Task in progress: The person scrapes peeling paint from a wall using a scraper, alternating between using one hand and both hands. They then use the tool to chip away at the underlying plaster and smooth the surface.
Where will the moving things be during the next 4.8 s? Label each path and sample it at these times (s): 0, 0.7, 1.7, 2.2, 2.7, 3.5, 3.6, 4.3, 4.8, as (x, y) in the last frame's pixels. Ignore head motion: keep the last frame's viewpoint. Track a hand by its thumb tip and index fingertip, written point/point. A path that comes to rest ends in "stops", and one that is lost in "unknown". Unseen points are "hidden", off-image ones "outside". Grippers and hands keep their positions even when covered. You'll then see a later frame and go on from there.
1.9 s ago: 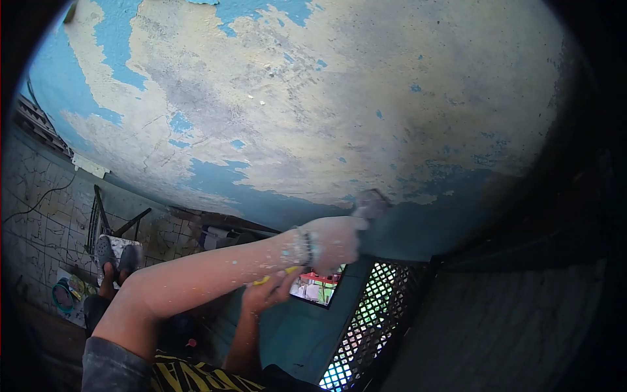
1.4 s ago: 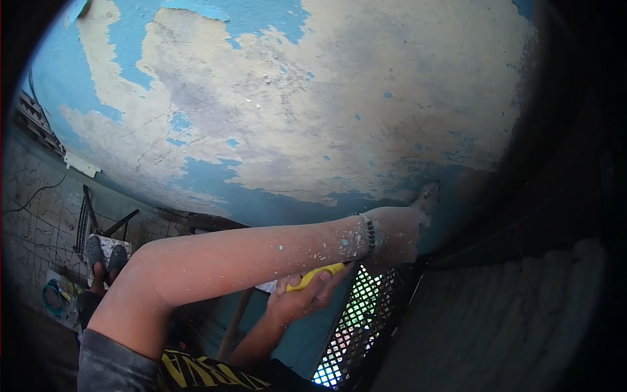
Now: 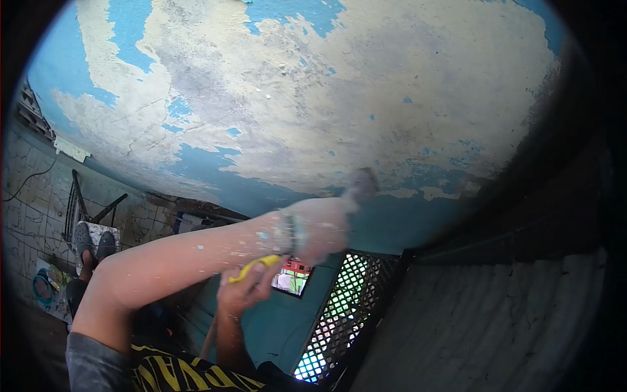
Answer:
scraper with black and yellow handle: (282, 258) (259, 252) (373, 270) (274, 229) (234, 210) (298, 251) (271, 234) (269, 235) (247, 218)
left hand: (324, 257)/(323, 247) (280, 246)/(275, 241) (349, 257)/(350, 248) (281, 204)/(267, 200) (250, 188)/(236, 187) (303, 224)/(294, 218) (274, 214)/(265, 210) (268, 224)/(264, 214) (252, 210)/(241, 204)
right hand: (259, 264)/(284, 253) (237, 255)/(260, 244) (414, 309)/(396, 295) (364, 312)/(319, 304) (309, 270)/(267, 272) (361, 331)/(325, 322) (335, 296)/(300, 296) (314, 306)/(294, 297) (280, 269)/(265, 271)

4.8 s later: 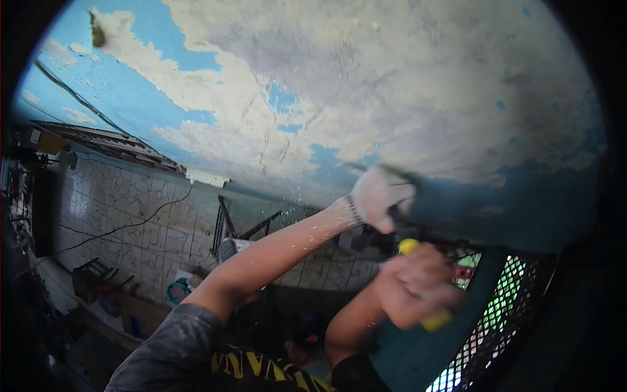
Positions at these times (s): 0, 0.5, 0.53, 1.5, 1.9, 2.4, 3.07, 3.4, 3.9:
scraper with black and yellow handle: (401, 224) (422, 235) (434, 246) (453, 268) (393, 223) (363, 218) (380, 244) (341, 211) (347, 206)
left hand: (409, 213)/(394, 206) (420, 227)/(413, 216) (430, 234)/(426, 222) (445, 239)/(440, 223) (393, 204)/(382, 201) (373, 190)/(364, 191) (389, 211)/(378, 198) (364, 187)/(346, 188) (364, 187)/(349, 187)
right hand: (442, 296)/(422, 298) (472, 313)/(446, 308) (479, 331)/(452, 325) (496, 376)/(468, 366) (451, 295)/(428, 293) (408, 301)/(391, 297) (405, 372)/(387, 350) (360, 280)/(350, 277) (371, 251)/(363, 256)

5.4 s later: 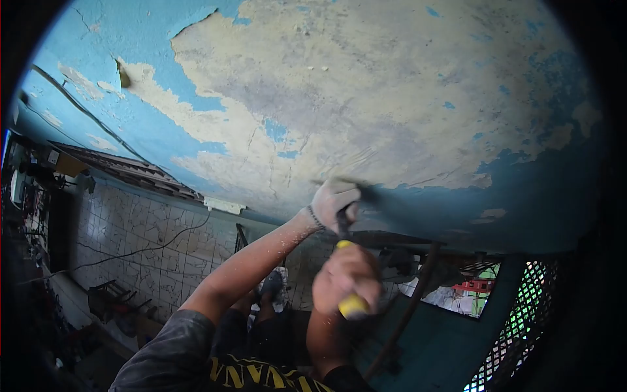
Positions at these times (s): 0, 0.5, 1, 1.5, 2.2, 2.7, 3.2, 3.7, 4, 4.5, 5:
scraper with black and yellow handle: (343, 227) (349, 227) (344, 230) (387, 247) (324, 197) (292, 197) (272, 197) (280, 198) (314, 190) (294, 217) (319, 223)
left hand: (354, 202)/(352, 201) (356, 207)/(349, 205) (356, 219)/(345, 208) (389, 220)/(378, 198) (358, 193)/(337, 168) (338, 189)/(319, 164) (320, 183)/(304, 162) (323, 186)/(314, 167) (350, 187)/(333, 155) (334, 183)/(321, 154) (354, 193)/(341, 162)
right hand: (342, 279)/(343, 279) (366, 282)/(355, 277) (360, 287)/(356, 285) (438, 375)/(407, 354) outside/(332, 368) outside/(277, 374) (155, 324)/(229, 326) (215, 346)/(235, 314) unknown

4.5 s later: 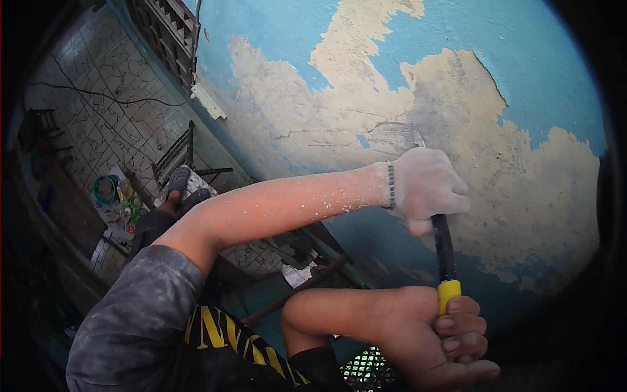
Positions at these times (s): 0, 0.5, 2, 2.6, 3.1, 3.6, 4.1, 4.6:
scraper with black and yellow handle: (444, 248) (441, 254) (385, 222) (379, 215) (389, 241) (373, 209) (391, 221) (379, 211)
left hand: (426, 220)/(440, 204) (422, 228)/(437, 212) (387, 216)/(391, 195) (374, 212)/(378, 194) (384, 229)/(389, 211) (376, 205)/(379, 190) (386, 209)/(393, 191) (385, 205)/(384, 188)
right hand: (494, 347)/(453, 334) (493, 344)/(444, 336) (411, 310)/(401, 292) (405, 291)/(388, 279) (417, 319)/(401, 309) (401, 262)/(387, 253) (424, 317)/(408, 298) (402, 293)/(389, 281)

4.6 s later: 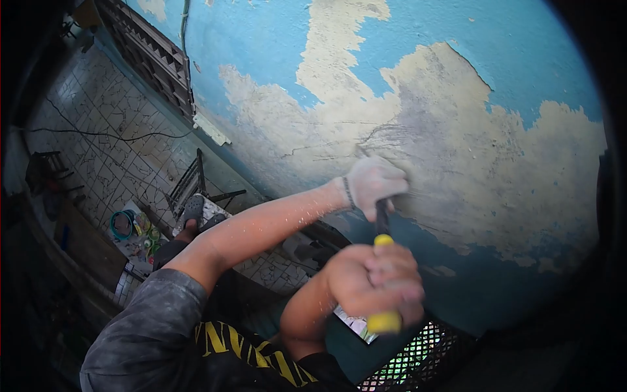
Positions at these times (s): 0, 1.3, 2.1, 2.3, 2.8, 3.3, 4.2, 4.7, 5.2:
scraper with black and yellow handle: (382, 220) (407, 236) (413, 243) (426, 257) (397, 248) (389, 187) (383, 149) (372, 140) (391, 129)
left hand: (391, 211)/(388, 194) (399, 221)/(406, 205) (399, 228)/(411, 213) (413, 238)/(425, 221) (390, 224)/(397, 212) (386, 162)/(375, 153) (389, 133)/(379, 122) (378, 126)/(368, 112) (383, 118)/(373, 97)
right hand: (407, 299)/(394, 288) (461, 330)/(421, 316) (465, 317)/(432, 309) (467, 341)/(436, 328) (427, 337)/(420, 319) (464, 287)/(434, 284) (503, 300)/(448, 291) (502, 269)/(431, 272) (531, 291)/(460, 294)

